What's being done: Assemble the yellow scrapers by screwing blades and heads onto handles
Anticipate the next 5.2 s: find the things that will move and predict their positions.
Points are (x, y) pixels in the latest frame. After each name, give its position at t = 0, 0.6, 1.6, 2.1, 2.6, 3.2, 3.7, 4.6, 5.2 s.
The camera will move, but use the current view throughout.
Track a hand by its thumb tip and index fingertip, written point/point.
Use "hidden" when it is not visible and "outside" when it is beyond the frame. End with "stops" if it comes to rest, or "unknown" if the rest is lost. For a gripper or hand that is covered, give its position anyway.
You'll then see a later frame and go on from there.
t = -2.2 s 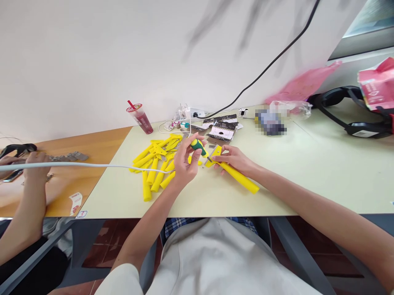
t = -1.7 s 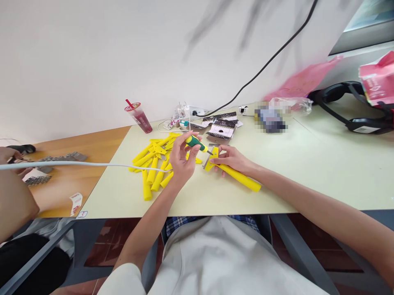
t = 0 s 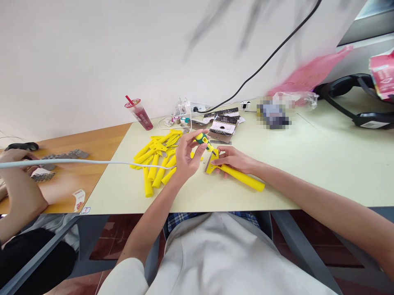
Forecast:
yellow scraper: (235, 174) (237, 172) (235, 169) (238, 166) (239, 165) (240, 164) (240, 164) (240, 166) (240, 168)
green and yellow screwdriver: (207, 143) (210, 144) (225, 133) (227, 122) (224, 123) (224, 123) (224, 125) (227, 132) (224, 132)
left hand: (206, 149)/(204, 132) (207, 148)/(212, 135) (225, 131)/(231, 118) (233, 111)/(231, 103) (231, 113)/(227, 107) (229, 114)/(226, 108) (229, 117)/(227, 110) (238, 127)/(230, 120) (230, 129)/(228, 122)
right hand: (209, 164)/(215, 158) (211, 164)/(215, 159) (210, 156)/(219, 152) (214, 150)/(223, 149) (215, 151)/(221, 149) (215, 151)/(224, 147) (214, 152)/(222, 149) (213, 156)/(221, 154) (212, 158)/(219, 156)

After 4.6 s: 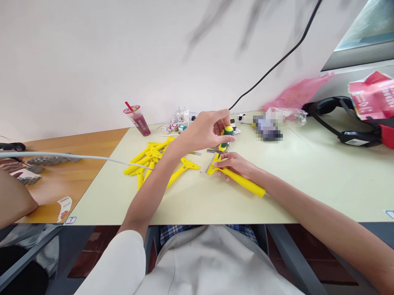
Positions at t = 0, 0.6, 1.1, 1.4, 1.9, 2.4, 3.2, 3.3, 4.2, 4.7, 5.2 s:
green and yellow screwdriver: (224, 143) (221, 144) (222, 145) (225, 144) (222, 143) (220, 144) (215, 145) (215, 144) (222, 143) (222, 139) (219, 140)
left hand: (235, 139)/(227, 133) (227, 141)/(226, 134) (227, 142)/(235, 138) (234, 142)/(236, 140) (231, 140)/(231, 137) unknown

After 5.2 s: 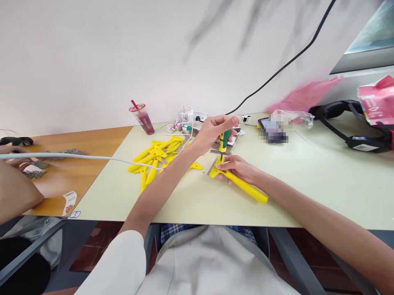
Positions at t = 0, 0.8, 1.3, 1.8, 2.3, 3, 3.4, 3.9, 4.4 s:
yellow scraper: (239, 182) (240, 179) (241, 178) (240, 180) (240, 178) (237, 178) (237, 179) (238, 176) (236, 170)
green and yellow screwdriver: (225, 140) (223, 132) (237, 137) (244, 157) (224, 134) (231, 141) (232, 140) (232, 136) (208, 108)
left hand: (243, 112)/(231, 129) (248, 119)/(228, 124) (254, 129)/(252, 129) (257, 139)/(255, 160) (244, 118)/(234, 122) (243, 134)/(250, 127) (245, 135)/(251, 126) (241, 130)/(248, 120) (205, 99)/(199, 86)
right hand: (214, 170)/(219, 166) (216, 162)/(220, 161) (217, 159)/(221, 158) (219, 160)/(221, 158) (217, 159)/(221, 159) (216, 161)/(220, 160) (216, 161)/(220, 160) (217, 159)/(221, 157) (219, 152)/(221, 152)

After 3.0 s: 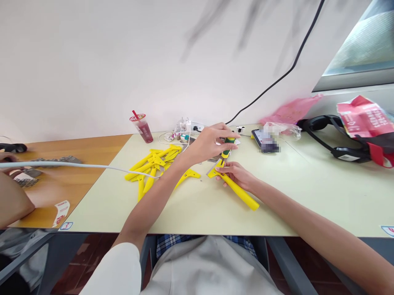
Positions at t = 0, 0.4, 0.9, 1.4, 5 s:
yellow scraper: (234, 187) (234, 188) (234, 185) (232, 179) (217, 171)
green and yellow screwdriver: (227, 151) (228, 150) (228, 147) (205, 121) hidden
left hand: (238, 145)/(244, 138) (240, 146)/(244, 138) (236, 141)/(242, 132) (203, 114)/(197, 102) (207, 160)/(205, 161)
right hand: (213, 170)/(217, 169) (213, 170)/(217, 169) (214, 168)/(218, 166) (216, 161)/(218, 161) unknown

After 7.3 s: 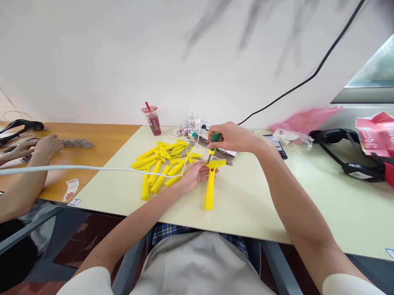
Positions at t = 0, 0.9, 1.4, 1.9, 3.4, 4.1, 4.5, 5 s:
yellow scraper: (211, 184) (212, 184) (210, 181) (206, 182) (199, 179) stops
green and yellow screwdriver: (213, 146) (208, 149) (204, 147) (202, 146) (209, 142) (218, 140) (219, 141) (214, 145)
left hand: (206, 161)/(213, 163) (205, 162)/(211, 164) (204, 162)/(209, 164) (206, 163)/(207, 164) (203, 159)/(202, 160) stops
right hand: (209, 146)/(212, 144) (201, 148)/(202, 147) (198, 149)/(199, 145) (195, 153)/(196, 145) (202, 145)/(209, 137) (209, 138)/(218, 134) (210, 138)/(219, 134) (209, 140)/(209, 140)

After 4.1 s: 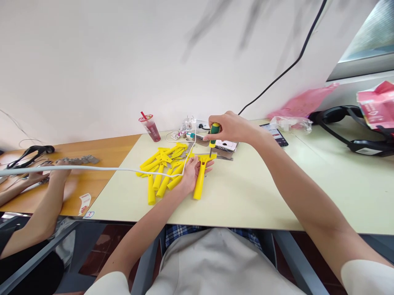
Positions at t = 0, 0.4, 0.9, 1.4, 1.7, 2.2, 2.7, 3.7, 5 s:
yellow scraper: (201, 175) (201, 175) (199, 176) (199, 176) (198, 177) (199, 177) (202, 173) (201, 156) (196, 148)
green and yellow screwdriver: (213, 138) (214, 138) (210, 143) (209, 144) (211, 145) (211, 145) (215, 134) (226, 140) (233, 148)
left hand: (201, 154)/(200, 157) (200, 155)/(200, 157) (199, 157)/(202, 157) (199, 155)/(202, 156) (201, 155)/(202, 157) (202, 155)/(201, 159) (208, 155)/(201, 158) (205, 135)/(202, 144) (189, 136)/(190, 138)
right hand: (204, 137)/(213, 131) (205, 137)/(213, 132) (204, 140)/(205, 139) (204, 145)/(205, 141) (200, 149)/(207, 143) (197, 146)/(210, 140) (204, 135)/(216, 132) (226, 146)/(233, 145) (221, 151)/(231, 154)

